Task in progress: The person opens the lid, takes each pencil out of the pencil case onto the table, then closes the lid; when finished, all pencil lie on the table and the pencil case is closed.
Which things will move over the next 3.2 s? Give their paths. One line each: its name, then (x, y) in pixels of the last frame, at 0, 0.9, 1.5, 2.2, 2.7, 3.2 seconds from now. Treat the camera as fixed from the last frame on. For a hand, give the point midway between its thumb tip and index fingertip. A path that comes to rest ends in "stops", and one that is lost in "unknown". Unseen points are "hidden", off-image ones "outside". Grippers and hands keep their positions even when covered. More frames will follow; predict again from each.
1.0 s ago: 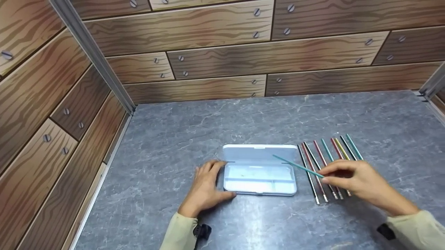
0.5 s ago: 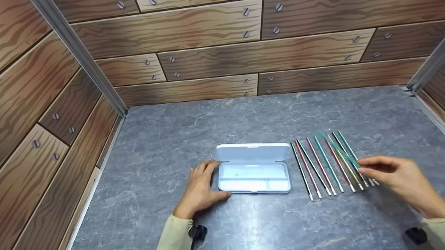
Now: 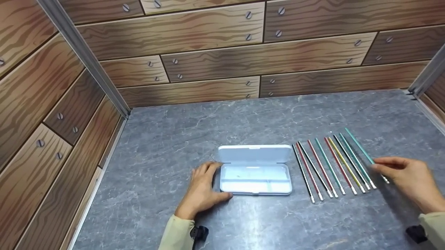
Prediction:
right hand: (372, 166) (371, 168) (360, 160) (297, 143) (288, 159) (286, 171)

